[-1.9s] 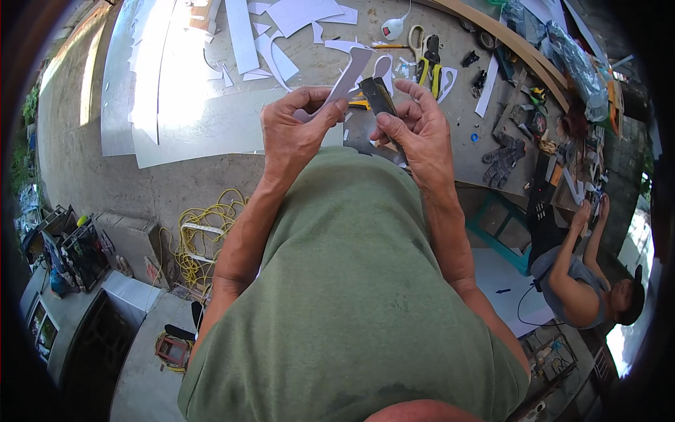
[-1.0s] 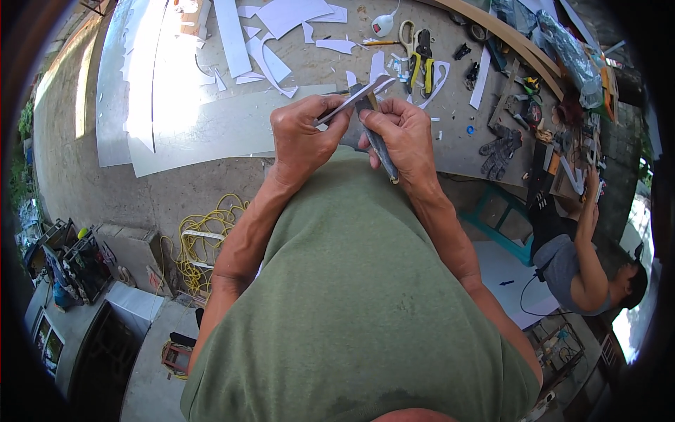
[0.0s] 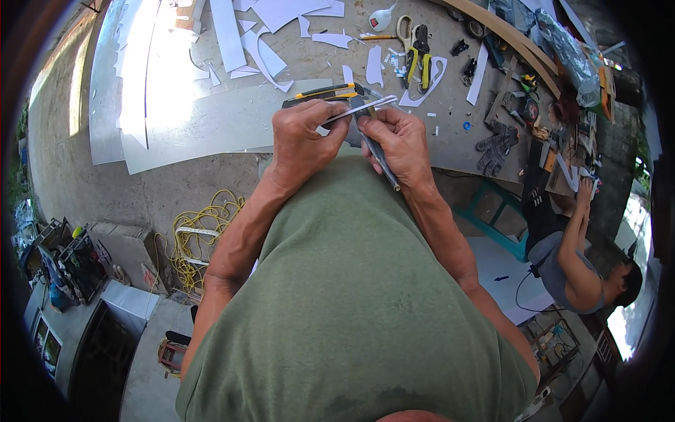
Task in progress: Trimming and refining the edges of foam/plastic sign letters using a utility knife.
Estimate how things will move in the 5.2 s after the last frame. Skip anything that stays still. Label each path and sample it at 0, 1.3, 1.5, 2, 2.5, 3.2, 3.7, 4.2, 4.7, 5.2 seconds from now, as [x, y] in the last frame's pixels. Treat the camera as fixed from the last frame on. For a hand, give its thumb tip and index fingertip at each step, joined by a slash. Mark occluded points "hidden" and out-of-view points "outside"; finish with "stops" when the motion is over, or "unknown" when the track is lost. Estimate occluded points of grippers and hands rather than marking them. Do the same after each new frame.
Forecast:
flat white letter cutout: [359, 109] [361, 112] [362, 115] [366, 114] [364, 114] [366, 115] [366, 115] [350, 105] [368, 117] [374, 123]
right hand: [365, 114]/[361, 123] [366, 121]/[362, 130] [363, 121]/[361, 129] [364, 120]/[361, 126] [363, 120]/[360, 123] [361, 126]/[359, 127] [363, 124]/[360, 127] [368, 117]/[363, 129] [363, 123]/[359, 129] [364, 127]/[359, 127]

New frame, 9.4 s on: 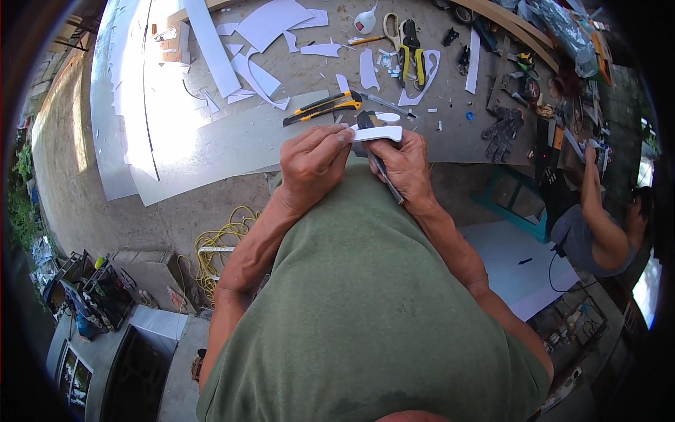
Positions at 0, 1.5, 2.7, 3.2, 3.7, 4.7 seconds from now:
flat white letter cutout: [374, 133] [354, 121] [355, 127] [354, 127] [337, 119] [354, 116]
dark flat sanding stick: [381, 161] [375, 161] [375, 157] [374, 156] [413, 132] [412, 113]
left hand: [346, 141]/[350, 133] [344, 135]/[342, 128] [345, 136]/[344, 128] [344, 138]/[343, 129] [328, 134]/[318, 115] [305, 109]/[316, 104]
right hand: [363, 141]/[360, 142] [361, 129]/[368, 149] [359, 130]/[363, 145] [359, 129]/[359, 141] [401, 125]/[396, 133] [389, 114]/[396, 110]

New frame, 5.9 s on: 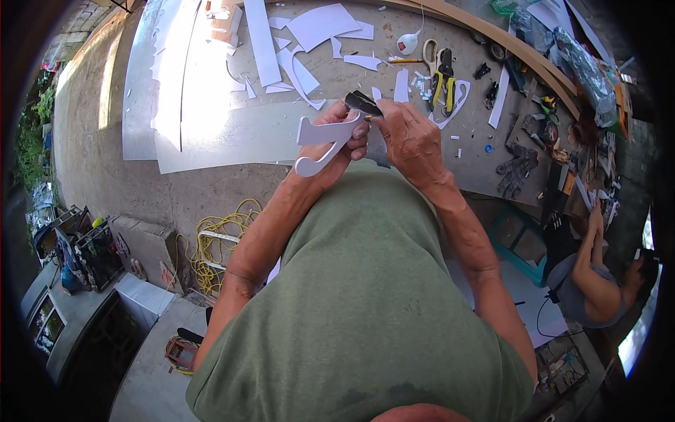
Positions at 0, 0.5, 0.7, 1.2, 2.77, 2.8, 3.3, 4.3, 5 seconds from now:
flat white letter cutout: [329, 137] [330, 148] [333, 115] [341, 86] [349, 91] [348, 92] [342, 89] [343, 64] [323, 62]
dark flat sanding stick: [365, 104] [357, 121] [367, 109] [372, 99] [375, 108] [375, 109] [380, 108] [401, 75] [389, 94]
left hand: [358, 115]/[364, 109] [363, 123]/[369, 107] [358, 114]/[363, 99] [360, 110]/[363, 99] [356, 110]/[353, 104] [360, 113]/[356, 106] [367, 114]/[361, 106] [389, 88]/[387, 79] [361, 80]/[365, 73]
right hand: [381, 122]/[381, 100] [379, 143]/[372, 119] [378, 129]/[381, 113] [385, 117]/[392, 113] [386, 122]/[380, 100] [386, 123]/[380, 101] [385, 124]/[385, 98] [399, 106]/[411, 71] [398, 114]/[399, 84]

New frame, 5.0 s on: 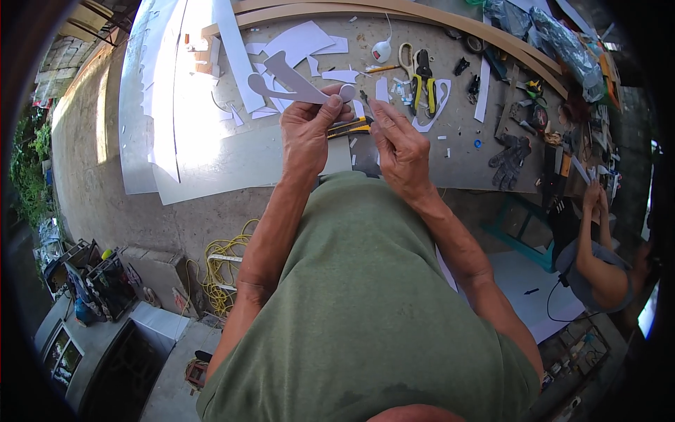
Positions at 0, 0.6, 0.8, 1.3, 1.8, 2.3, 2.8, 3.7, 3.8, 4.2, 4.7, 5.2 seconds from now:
flat white letter cutout: [296, 87] [330, 88] [347, 94] [330, 99] [316, 108] [282, 123] [289, 153] [332, 110] [345, 99] [366, 94] [367, 111] hidden
dark flat sanding stick: [367, 107] [359, 100] [359, 107] [414, 108] [452, 107] stops
thick white letter y with tan face: hidden hidden hidden [401, 162] [396, 155] [337, 145] [285, 157] [362, 120] [371, 113] [396, 98] [398, 116] [386, 122]
left hand: [335, 99]/[339, 90] [348, 114]/[342, 111] [351, 118]/[344, 118] [323, 128]/[319, 123] [307, 135]/[303, 127] [277, 152]/[280, 145] [283, 182]/[276, 177] [331, 132]/[335, 129] [347, 129]/[347, 124] [369, 114]/[351, 74] [384, 127]/[359, 86] [387, 111]/[362, 76]
right hand: [376, 127]/[371, 97] [367, 122]/[372, 103] [363, 124]/[369, 118] [420, 118]/[422, 117] [394, 166]/[406, 134] [347, 142]/[348, 123] [295, 164]/[294, 136] [362, 122]/[356, 101] [360, 130]/[357, 102] [377, 124]/[391, 90] [379, 141]/[388, 109] [379, 155]/[405, 107]

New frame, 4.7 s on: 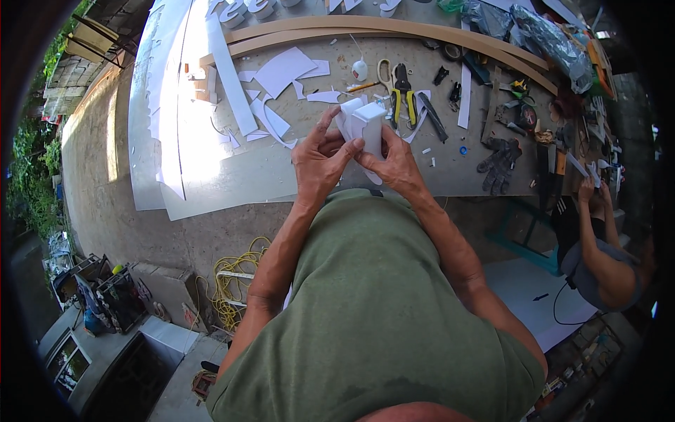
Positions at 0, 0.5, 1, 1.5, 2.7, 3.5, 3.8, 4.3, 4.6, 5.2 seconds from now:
thick white letter y with tan face: [366, 131] [349, 137] [356, 182] [374, 168] [368, 167] [373, 169] [370, 173] [367, 171] [366, 169] [348, 157]
left hand: [358, 142]/[335, 106] [354, 127]/[337, 97] [355, 183]/[352, 129] [379, 177]/[365, 150] [383, 187]/[357, 134] [383, 192]/[360, 138] [377, 190]/[354, 134] [363, 175]/[354, 135] [365, 169]/[356, 135] [325, 152]/[334, 137]
right hand: [356, 156]/[365, 125] [354, 168]/[374, 122] [377, 175]/[371, 135] [391, 168]/[393, 130] [391, 167]/[389, 131] [397, 170]/[395, 135] [392, 167]/[391, 134] [379, 156]/[373, 131] [383, 149]/[372, 125] [380, 157]/[365, 156]

